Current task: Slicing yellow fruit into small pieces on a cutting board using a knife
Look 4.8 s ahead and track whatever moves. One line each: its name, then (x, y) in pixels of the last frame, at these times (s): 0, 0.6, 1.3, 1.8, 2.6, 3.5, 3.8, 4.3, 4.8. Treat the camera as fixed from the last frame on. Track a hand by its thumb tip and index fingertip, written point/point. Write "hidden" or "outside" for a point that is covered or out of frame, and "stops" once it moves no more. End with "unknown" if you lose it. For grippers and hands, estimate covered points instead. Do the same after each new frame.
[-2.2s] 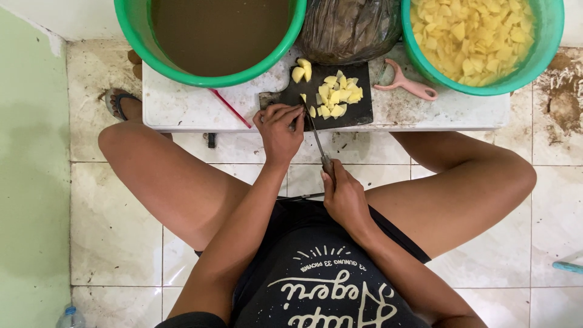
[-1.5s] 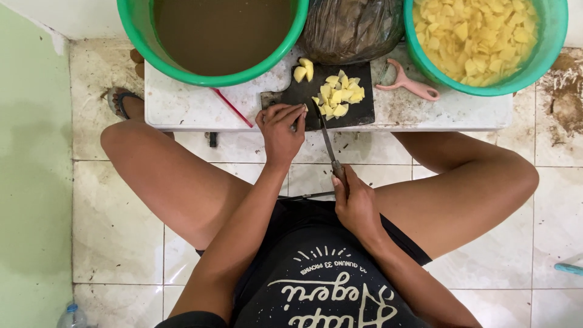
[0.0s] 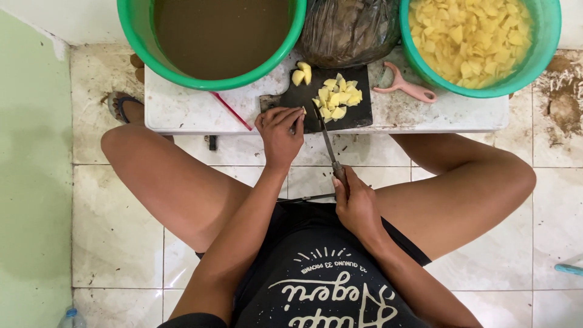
right hand: (332, 180)/(343, 164) (328, 182)/(338, 167) (322, 176)/(332, 159) (330, 182)/(341, 167) (325, 180)/(334, 165) (326, 180)/(337, 164) (328, 177)/(339, 164) (327, 184)/(337, 167) (323, 175)/(333, 159)

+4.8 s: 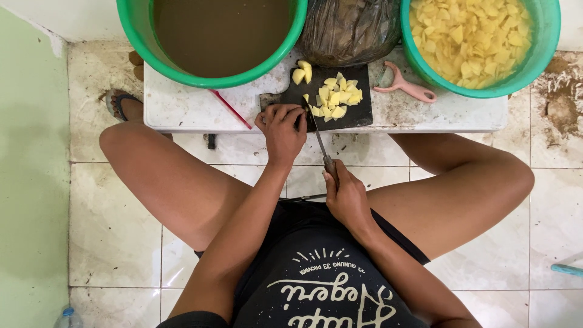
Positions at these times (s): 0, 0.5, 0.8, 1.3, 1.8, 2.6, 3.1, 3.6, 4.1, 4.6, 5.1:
kitchen knife with wooden handle: (324, 154) (330, 159) (329, 160) (326, 158) (331, 161) (334, 157) (367, 153) (383, 155) (363, 157) (335, 158) (332, 158)
yellow fruit wedge: (298, 76) (298, 76) (298, 76) (298, 76) (298, 76) (298, 76) (298, 76) (297, 81) (298, 96) (301, 108) (306, 106)
left hand: (304, 111)/(304, 111) (304, 110)/(304, 111) (303, 110)/(303, 110) (305, 111)/(303, 110) (304, 110)/(303, 111) (300, 125)/(305, 119) (339, 121)/(342, 111) (305, 87)/(290, 71) (293, 96)/(296, 87) (301, 110)/(301, 103) (305, 106)/(306, 105)
right hand: (324, 173)/(334, 158) (329, 181)/(339, 166) (330, 182)/(338, 167) (326, 179)/(336, 164) (330, 183)/(340, 168) (333, 179)/(344, 162) (370, 175)/(379, 154) (379, 179)/(395, 159) (361, 180)/(375, 161) (337, 181)/(344, 164) (336, 180)/(342, 162)

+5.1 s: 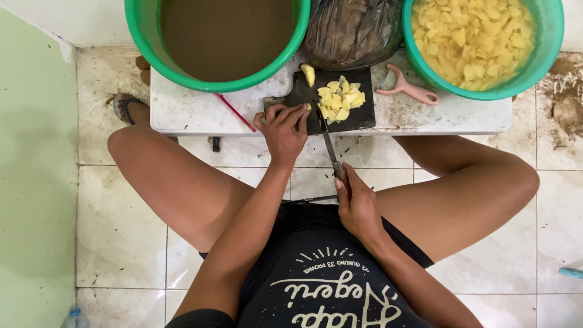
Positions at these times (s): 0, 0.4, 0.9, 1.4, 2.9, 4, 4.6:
kitchen knife with wooden handle: (333, 159) (330, 159) (324, 150) (334, 162) (328, 158) (330, 159) (323, 154)
right hand: (337, 180)/(343, 162) (335, 183)/(341, 163) (326, 169)/(333, 151) (335, 184)/(343, 166) (328, 181)/(336, 162) (334, 182)/(341, 163) (323, 175)/(332, 157)

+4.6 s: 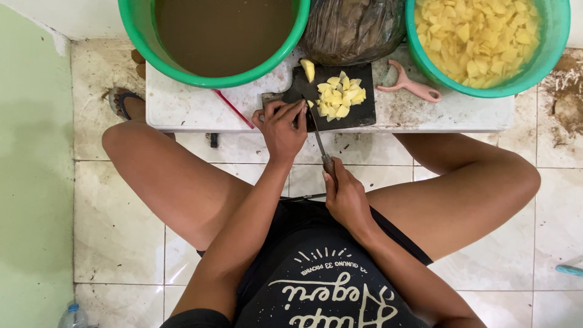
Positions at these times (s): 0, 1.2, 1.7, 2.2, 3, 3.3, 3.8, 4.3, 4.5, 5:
kitchen knife with wooden handle: (323, 153) (328, 157) (328, 160) (333, 161) (325, 155) (326, 158) (334, 163) (329, 162) (328, 158) (336, 163)
right hand: (324, 175)/(333, 156) (332, 180)/(338, 161) (331, 181)/(339, 163) (334, 184)/(342, 166) (327, 178)/(335, 159) (327, 181)/(335, 163) (336, 186)/(343, 168) (333, 185)/(340, 166) (330, 181)/(338, 162) (336, 187)/(346, 169)

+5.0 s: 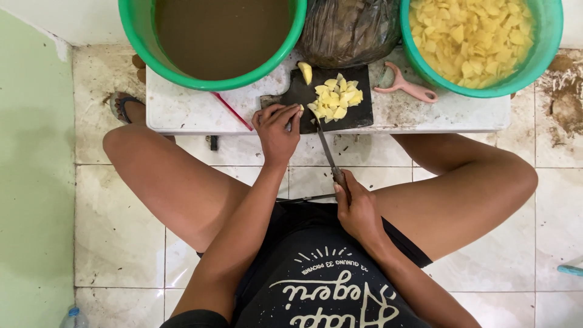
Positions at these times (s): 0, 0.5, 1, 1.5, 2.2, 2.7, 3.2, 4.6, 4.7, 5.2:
kitchen knife with wooden handle: (332, 162) (330, 161) (326, 161) (320, 155) (328, 162) stops
right hand: (333, 186)/(342, 169) (332, 182)/(339, 164) (329, 183)/(336, 165) (321, 177)/(328, 158) (332, 185)/(338, 165) (329, 183)/(335, 165) (323, 181)/(332, 163) (328, 183)/(334, 165) stops

